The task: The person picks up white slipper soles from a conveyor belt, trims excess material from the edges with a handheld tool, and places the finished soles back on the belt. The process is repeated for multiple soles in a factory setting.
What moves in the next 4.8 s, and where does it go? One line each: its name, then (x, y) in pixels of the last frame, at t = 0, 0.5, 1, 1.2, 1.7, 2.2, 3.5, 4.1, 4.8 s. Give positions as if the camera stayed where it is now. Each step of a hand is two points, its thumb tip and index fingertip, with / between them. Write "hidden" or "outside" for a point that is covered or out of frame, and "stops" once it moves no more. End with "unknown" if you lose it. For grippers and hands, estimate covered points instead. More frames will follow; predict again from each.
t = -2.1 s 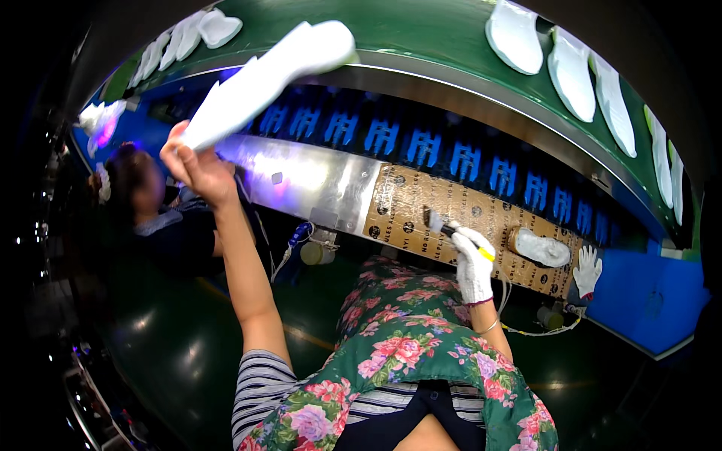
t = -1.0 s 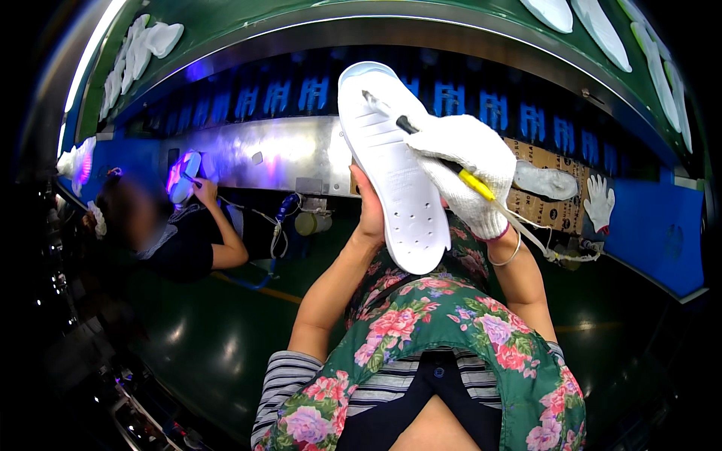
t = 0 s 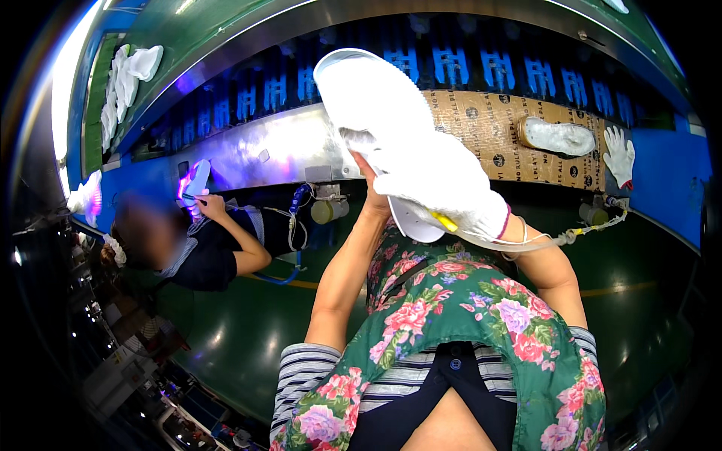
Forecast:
white slipper sole: (381, 138) (353, 132) (322, 120) (316, 120) (313, 113) (348, 96) (425, 123) (396, 106) (383, 130)
brush tool with black and yellow handle: (404, 186) (417, 180) (401, 212) (402, 205) (412, 202) (409, 202) (408, 174) (448, 107) (423, 153)
left hand: (348, 152)/(401, 129) (311, 150)/(361, 111) (282, 146)/(370, 110) (275, 146)/(363, 108) (267, 131)/(355, 96) (276, 107)/(370, 68) (433, 94)/(427, 99) (375, 95)/(418, 93) (322, 171)/(373, 131)
right hand: (411, 183)/(395, 167) (412, 201)/(398, 179) (395, 216)/(378, 213) (398, 214)/(376, 206) (407, 215)/(395, 208) (405, 209)/(386, 201) (416, 185)/(394, 177) (440, 115)/(433, 101) (418, 169)/(405, 154)

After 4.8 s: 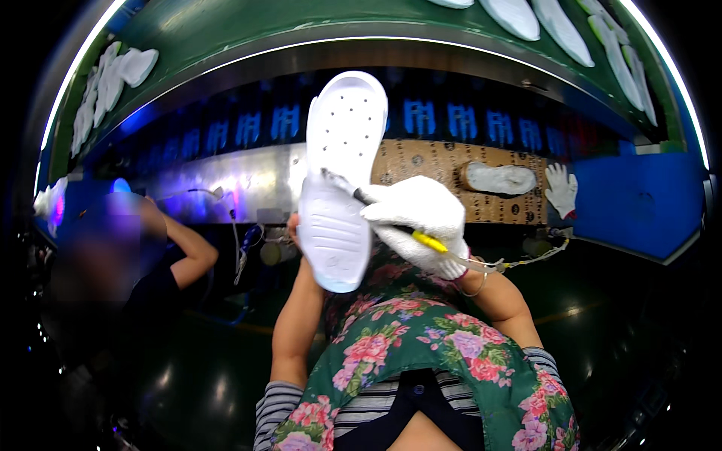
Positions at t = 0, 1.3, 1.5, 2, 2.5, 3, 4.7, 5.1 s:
white slipper sole: (342, 180) (339, 133) (335, 124) (337, 118) (345, 131) (352, 122) (397, 156) (390, 151)
brush tool with black and yellow handle: (384, 211) (382, 179) (375, 191) (393, 185) (390, 221) (411, 210) (383, 242) (380, 246)
left hand: (282, 217)/(332, 181) (309, 177)/(368, 133) (304, 170)/(376, 125) (299, 165)/(381, 119) (297, 163)/(372, 119) (298, 154)/(370, 110) (339, 125)/(398, 138) (332, 122)/(396, 140)
right hand: (378, 224)/(368, 213) (373, 197)/(373, 176) (379, 203)/(381, 179) (383, 203)/(385, 185) (383, 230)/(382, 219) (401, 223)/(400, 212) (381, 262)/(370, 252) (380, 262)/(369, 258)

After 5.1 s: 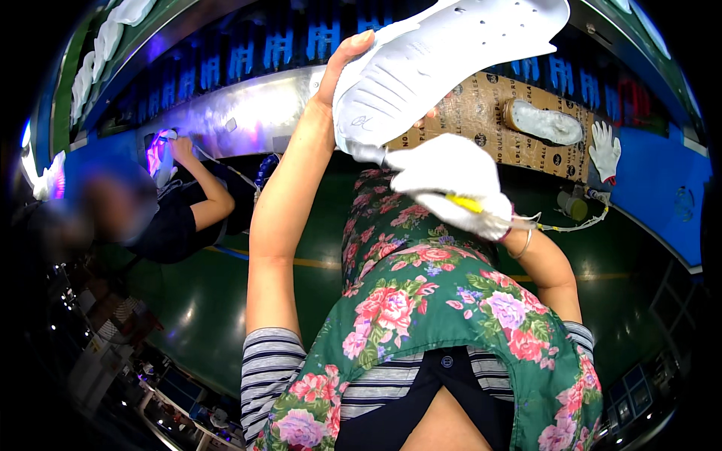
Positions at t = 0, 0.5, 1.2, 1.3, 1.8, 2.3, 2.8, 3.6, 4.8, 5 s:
white slipper sole: (438, 59) (422, 68) (380, 44) (376, 36) outside outside hidden hidden hidden hidden
white slipper sole: (135, 9) (135, 9) (135, 9) (135, 9) (135, 9) (135, 9) outside (346, 146) (415, 125) (405, 115)
brush tool with black and yellow handle: (415, 180) (453, 136) (475, 141) (479, 138) (457, 138) (450, 137) (440, 133) (418, 116) (456, 102) (441, 127)
left hand: (358, 31)/(437, 58) (358, 46)/(417, 49) (334, 66)/(376, 44) (327, 63)/(369, 36) outside unknown
right hand: (414, 199)/(401, 194) (450, 145)/(449, 135) (479, 158)/(488, 150) (487, 150)/(496, 140) (463, 144)/(466, 132) (452, 141)/(453, 131) (445, 134)/(445, 123) (428, 134)/(433, 117) (442, 118)/(438, 104) (435, 135)/(426, 119)

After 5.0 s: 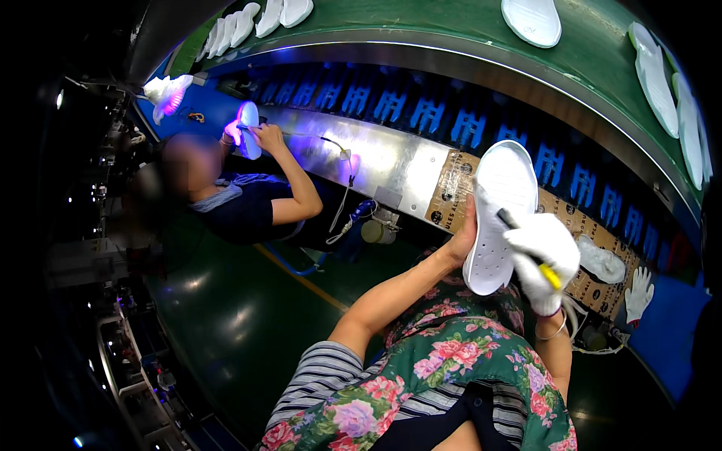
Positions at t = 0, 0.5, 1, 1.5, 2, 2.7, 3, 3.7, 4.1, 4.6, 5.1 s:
white slipper sole: (499, 218) (490, 200) (479, 182) (466, 171) (470, 165) (507, 201) (513, 222) (501, 195) (506, 210) (493, 198) (515, 189)
brush tool with black and yellow handle: (521, 237) (514, 229) (491, 269) (478, 271) (491, 264) (481, 279) (475, 283) (518, 245) (527, 231) (516, 247) (508, 232)
left hand: (466, 193)/(513, 194) (448, 179)/(493, 172) (422, 169)/(507, 204) (412, 155)/(493, 183) (410, 144)/(498, 176) (469, 167)/(506, 185) (510, 189)/(520, 204) (492, 150)/(516, 180) (489, 200)/(508, 198) (450, 204)/(493, 184) (467, 193)/(523, 192)
right hand: (515, 241)/(515, 228) (505, 250)/(502, 235) (489, 273)/(487, 261) (470, 279)/(468, 272) (479, 274)/(480, 265) (474, 291)/(468, 280) (470, 292)/(465, 281) (512, 254)/(513, 244) (522, 237)/(521, 225) (508, 258)/(509, 245) (503, 244)/(512, 220)

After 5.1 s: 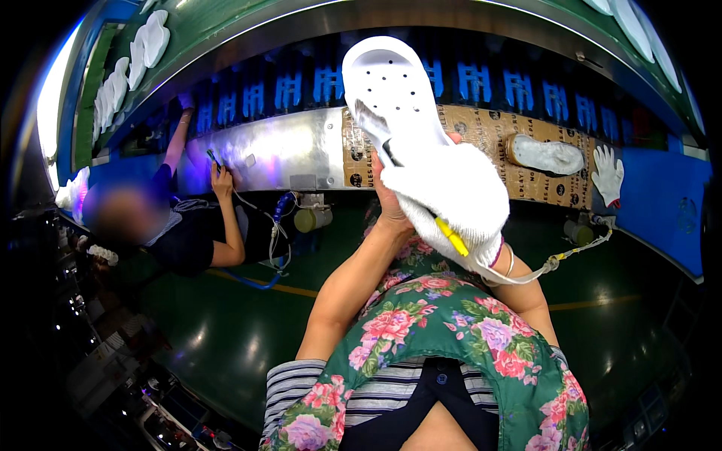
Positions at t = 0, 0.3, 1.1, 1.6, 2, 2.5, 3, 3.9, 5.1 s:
white slipper sole: (400, 124) (383, 115) (375, 102) (365, 106) (371, 99) (380, 111) (388, 113) (434, 120) (385, 116)
brush tool with black and yellow handle: (408, 175) (407, 174) (429, 171) (422, 199) (414, 207) (443, 198) (422, 233) (430, 218) (417, 210)
left hand: (357, 151)/(421, 121) (341, 149)/(411, 110) (331, 128)/(417, 86) (323, 129)/(400, 84) (322, 123)/(406, 84) (322, 129)/(414, 98) (323, 119)/(418, 104) (359, 103)/(437, 110) (318, 117)/(402, 112)
right hand: (410, 189)/(405, 160) (411, 195)/(407, 153) (422, 183)/(417, 171) (426, 205)/(421, 197) (412, 214)/(406, 207) (434, 214)/(428, 206) (417, 242)/(412, 238) (419, 233)/(414, 228) (411, 231)/(402, 225)

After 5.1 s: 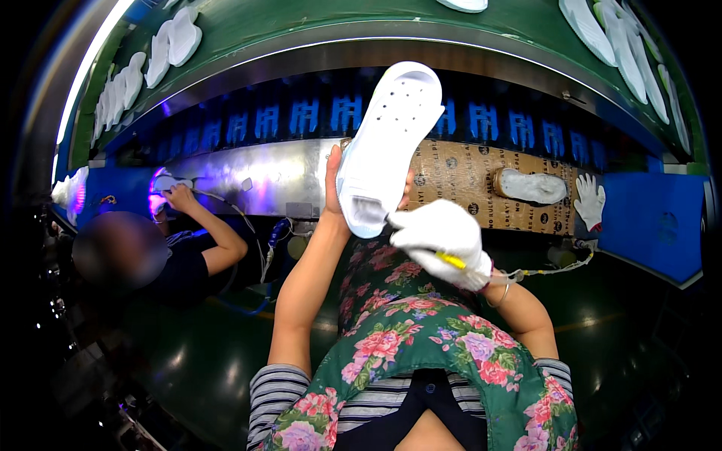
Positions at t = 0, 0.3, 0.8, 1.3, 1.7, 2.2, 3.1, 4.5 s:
white slipper sole: (387, 149) (375, 135) outside outside outside outside hidden hidden
white slipper sole: (184, 37) (184, 37) (184, 37) (186, 42) (193, 115) (379, 224) (380, 196) (314, 162)
brush tool with black and yellow handle: (412, 235) (412, 230) (442, 205) (430, 206) (430, 193) (384, 193) (405, 184) (380, 253)
left hand: (325, 146)/(400, 146) (301, 144)/(389, 135) (284, 14)/outside (206, 43)/(183, 42) (141, 158)/(135, 160) (336, 192)/(376, 186) (339, 190)/(378, 164) (270, 170)/(346, 153)
right hand: (406, 253)/(398, 248) (405, 242)/(402, 234) (441, 210)/(441, 198) (429, 208)/(428, 199) (434, 198)/(434, 188) (387, 207)/(384, 195) (399, 201)/(391, 186) (377, 261)/(368, 256)

